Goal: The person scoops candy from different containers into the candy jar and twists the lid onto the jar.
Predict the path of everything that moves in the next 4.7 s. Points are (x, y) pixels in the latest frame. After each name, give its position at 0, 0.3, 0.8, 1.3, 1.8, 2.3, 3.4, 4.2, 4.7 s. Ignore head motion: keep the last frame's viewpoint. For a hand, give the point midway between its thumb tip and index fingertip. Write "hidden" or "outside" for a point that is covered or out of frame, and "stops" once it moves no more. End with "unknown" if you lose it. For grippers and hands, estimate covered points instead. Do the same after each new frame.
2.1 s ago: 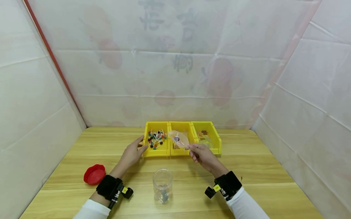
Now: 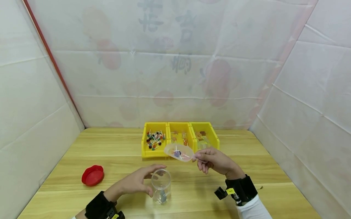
translucent plastic scoop: (180, 153) (179, 156) (177, 162) (177, 165) (178, 169) (181, 170) (180, 169) (182, 170) (181, 164)
bunch of purple, pink and orange lollipops: (178, 154) (177, 157) (176, 163) (175, 167) (177, 171) (179, 174) (169, 176) hidden hidden
right hand: (198, 161) (197, 164) (197, 167) (197, 170) (199, 171) (201, 170) (200, 170) (202, 170) (202, 167)

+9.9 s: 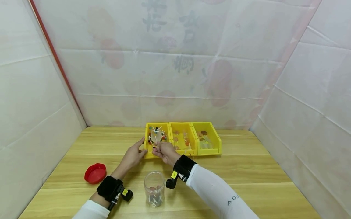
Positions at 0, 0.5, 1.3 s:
bunch of blue, brown and orange lollipops: (156, 130) (156, 129) (159, 139)

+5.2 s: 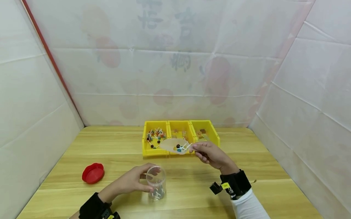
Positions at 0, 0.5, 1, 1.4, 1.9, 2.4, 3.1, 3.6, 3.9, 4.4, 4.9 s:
translucent plastic scoop: (175, 145) (175, 155) (174, 163) (174, 164) (174, 164) (174, 165) (175, 166) (179, 159) (186, 149) (200, 139) (211, 139)
bunch of blue, brown and orange lollipops: (180, 148) (179, 156) (177, 163) (175, 166) (170, 166) hidden hidden hidden hidden hidden hidden
left hand: (159, 181) (159, 180) (159, 180) (159, 181) (159, 181) (159, 181) (159, 181) (159, 180) (155, 167) (150, 153) (146, 142)
right hand: (195, 151) (195, 156) (193, 162) (194, 165) (193, 163) (192, 163) (193, 164) (199, 160) (206, 153) (215, 147) (223, 144)

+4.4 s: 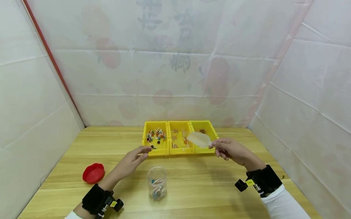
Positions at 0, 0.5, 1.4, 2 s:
translucent plastic scoop: (200, 139) (210, 139) stops
left hand: (151, 153) (146, 142) stops
right hand: (215, 146) (223, 144) (221, 144) (221, 140)

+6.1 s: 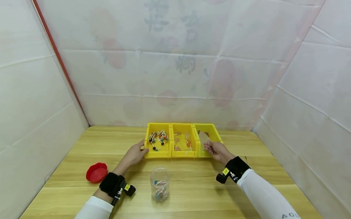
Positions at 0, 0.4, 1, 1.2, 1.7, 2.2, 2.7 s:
translucent plastic scoop: (204, 138) (204, 137) (203, 134) (203, 134) (203, 133) (201, 131) (193, 134)
bunch of wrapped amber candies: hidden hidden (202, 133) (202, 133) (202, 131) (201, 130) (193, 133)
left hand: (148, 145) (148, 145) (148, 145) (148, 145) (147, 144) (148, 144) (152, 154)

